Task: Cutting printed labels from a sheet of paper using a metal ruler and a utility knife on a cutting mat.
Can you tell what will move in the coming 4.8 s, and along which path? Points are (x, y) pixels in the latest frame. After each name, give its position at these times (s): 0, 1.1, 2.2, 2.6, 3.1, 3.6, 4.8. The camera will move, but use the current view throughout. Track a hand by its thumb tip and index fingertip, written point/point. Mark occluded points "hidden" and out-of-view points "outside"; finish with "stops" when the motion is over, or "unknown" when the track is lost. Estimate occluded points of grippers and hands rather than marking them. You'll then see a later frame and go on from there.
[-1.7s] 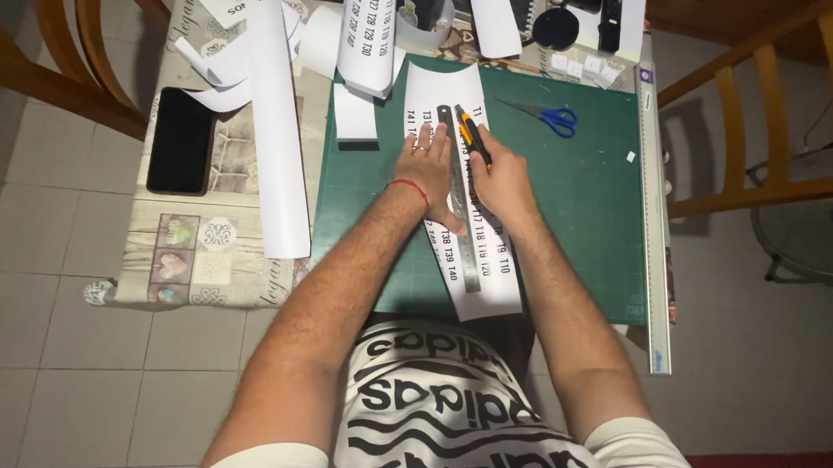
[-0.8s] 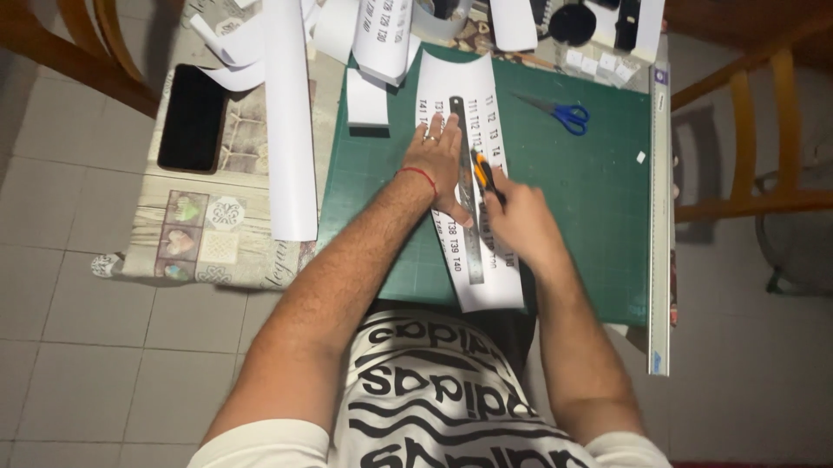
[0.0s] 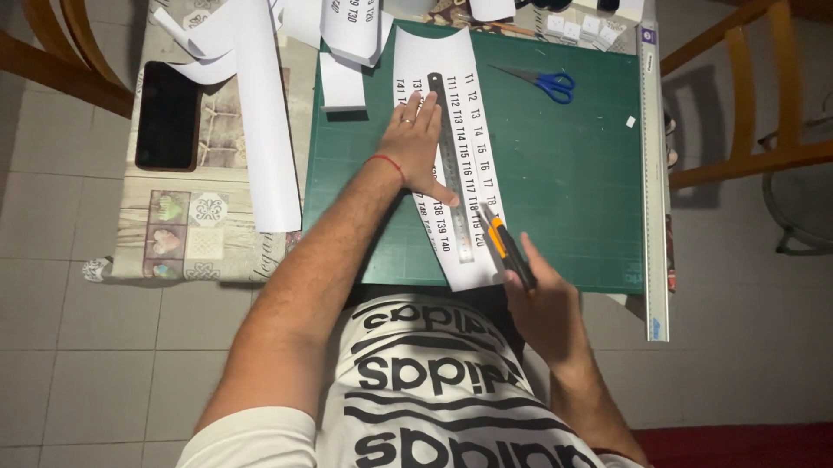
orange and black utility knife: (505, 243) (489, 227) (469, 254) (463, 258) (464, 259) (463, 259) (456, 263)
short steel ruler: (452, 169) (450, 169) (439, 168) stops
left hand: (459, 209)/(437, 110) (463, 205)/(436, 112) (453, 195)/(422, 98) (452, 193)/(423, 97) (447, 190)/(419, 94) (443, 192)/(418, 92) (451, 197)/(420, 96)
right hand: (509, 277)/(520, 236) (481, 244)/(503, 227) (465, 268)/(472, 241) (468, 262)/(470, 251) (465, 261)/(471, 254) (459, 264)/(469, 257) (462, 267)/(467, 254)

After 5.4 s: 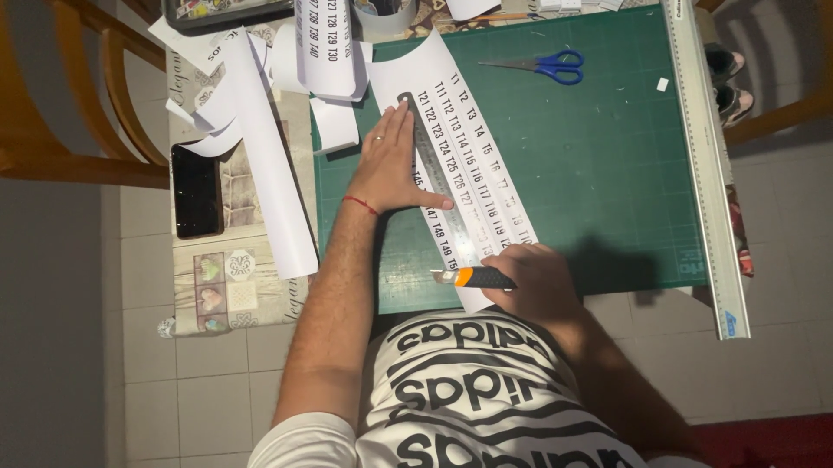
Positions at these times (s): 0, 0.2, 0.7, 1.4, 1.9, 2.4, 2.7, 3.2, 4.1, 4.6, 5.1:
orange and black utility knife: (475, 277) (475, 278) (474, 295) (475, 296) (476, 295) (497, 200) (445, 123) (430, 110) (429, 126) (445, 170) (462, 204)
left hand: (457, 211)/(410, 116) (457, 212)/(411, 117) (453, 209)/(407, 110) (452, 208)/(407, 111) (453, 209)/(407, 111) (457, 222)/(416, 123) (459, 232)/(419, 125) stops
right hand: (484, 281)/(486, 265) (483, 283)/(486, 265) (485, 304)/(487, 276) (488, 303)/(488, 278) (487, 305)/(487, 277) (501, 228)/(501, 203) (452, 146)/(450, 107) (437, 128)/(433, 95) (436, 145)/(429, 114) (453, 190)/(449, 154) (470, 228)/(466, 186)

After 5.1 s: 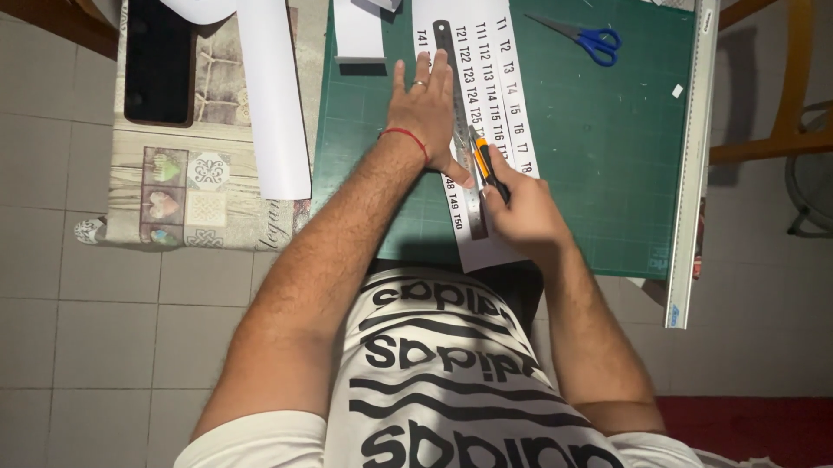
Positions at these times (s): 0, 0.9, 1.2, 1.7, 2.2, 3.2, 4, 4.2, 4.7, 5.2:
orange and black utility knife: (487, 165) (507, 257) (510, 273) (535, 261) (527, 197) (509, 197) (500, 199) stops
left hand: (469, 195)/(450, 68) (472, 195)/(451, 70) (472, 194)/(450, 72) (469, 193)/(449, 69) (472, 192)/(453, 68) (476, 174)/(450, 62) (466, 168)/(455, 43) stops
right hand: (493, 191)/(491, 147) (508, 286)/(510, 236) (511, 306)/(516, 246) (528, 291)/(549, 243) (507, 218)/(530, 191) (476, 236)/(512, 188) stops

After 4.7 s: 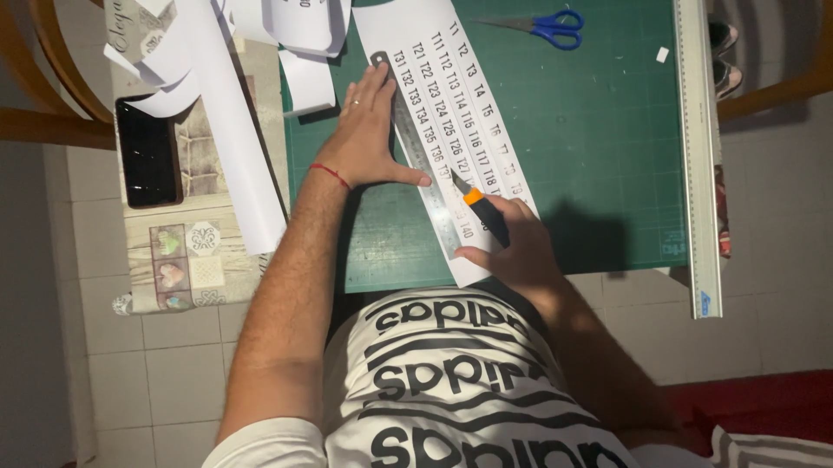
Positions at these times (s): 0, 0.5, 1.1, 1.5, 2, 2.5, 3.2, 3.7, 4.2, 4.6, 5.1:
orange and black utility knife: (482, 209) (478, 210) (478, 209) (478, 210) (478, 210) (479, 208) (446, 114) (409, 79) (405, 80) (407, 80) (398, 76)
left hand: (431, 188)/(395, 73) (429, 192)/(395, 74) (430, 191)/(394, 76) (430, 191)/(393, 76) (430, 193)/(393, 76) (433, 191)/(392, 93) (431, 212)/(392, 104) stops
right hand: (461, 255)/(482, 198) (458, 258)/(484, 198) (459, 256)/(482, 198) (459, 256)/(482, 198) (459, 257)/(483, 198) (459, 254)/(483, 197) (448, 153)/(454, 99) (413, 103)/(413, 63) (411, 100)/(409, 60) (413, 101)/(412, 62) (404, 100)/(404, 63)

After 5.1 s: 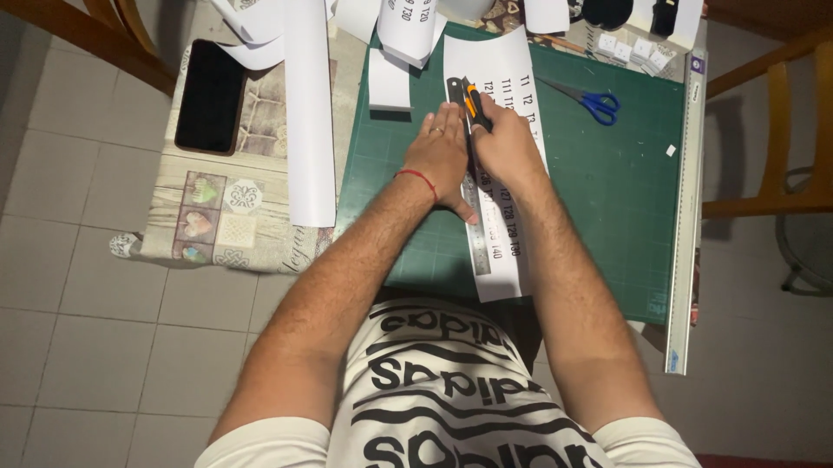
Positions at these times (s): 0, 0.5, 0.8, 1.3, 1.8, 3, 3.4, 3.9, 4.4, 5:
orange and black utility knife: (475, 104) (477, 127) (483, 150) (490, 188) (496, 221) (510, 308) (535, 226) (480, 108) stops
right hand: (477, 125)/(481, 95) (478, 149)/(484, 117) (488, 173)/(480, 133) (494, 213)/(494, 174) (502, 246)/(500, 207) (510, 344)/(518, 290) (549, 252)/(549, 211) (485, 131)/(493, 97) (483, 126)/(488, 92) (484, 125)/(488, 91)

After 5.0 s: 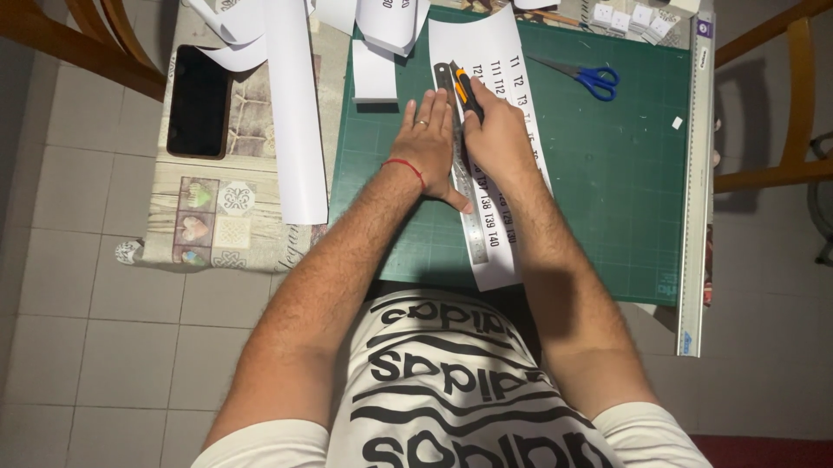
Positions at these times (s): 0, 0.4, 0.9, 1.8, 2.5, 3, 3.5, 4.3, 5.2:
orange and black utility knife: (466, 94) (468, 108) (489, 209) (526, 281) (506, 284) (523, 296) (526, 300) (522, 303) (524, 307)
short steel ruler: (461, 162) (460, 162) (461, 161) (462, 162) (482, 220) (476, 223) stops
small white rectangular paper piece: (375, 72) (375, 72) (375, 72) (375, 72) (375, 72) (350, 76) outside hidden hidden
white paper scrap: (422, 18) (422, 18) (422, 18) (422, 18) (422, 18) (422, 18) (422, 18) (395, 53) hidden
left hand: (469, 217)/(450, 105) (467, 218)/(449, 106) (466, 216)/(450, 105) (470, 216)/(450, 103) (471, 160)/(460, 134) (360, 97)/(369, 99) outside (380, 64)/(374, 61) outside
right hand: (473, 111)/(476, 76) (480, 128)/(458, 106) (504, 232)/(492, 201) (533, 314)/(543, 264) (513, 281)/(520, 296) (532, 307)/(541, 303) (536, 306)/(541, 301) stops

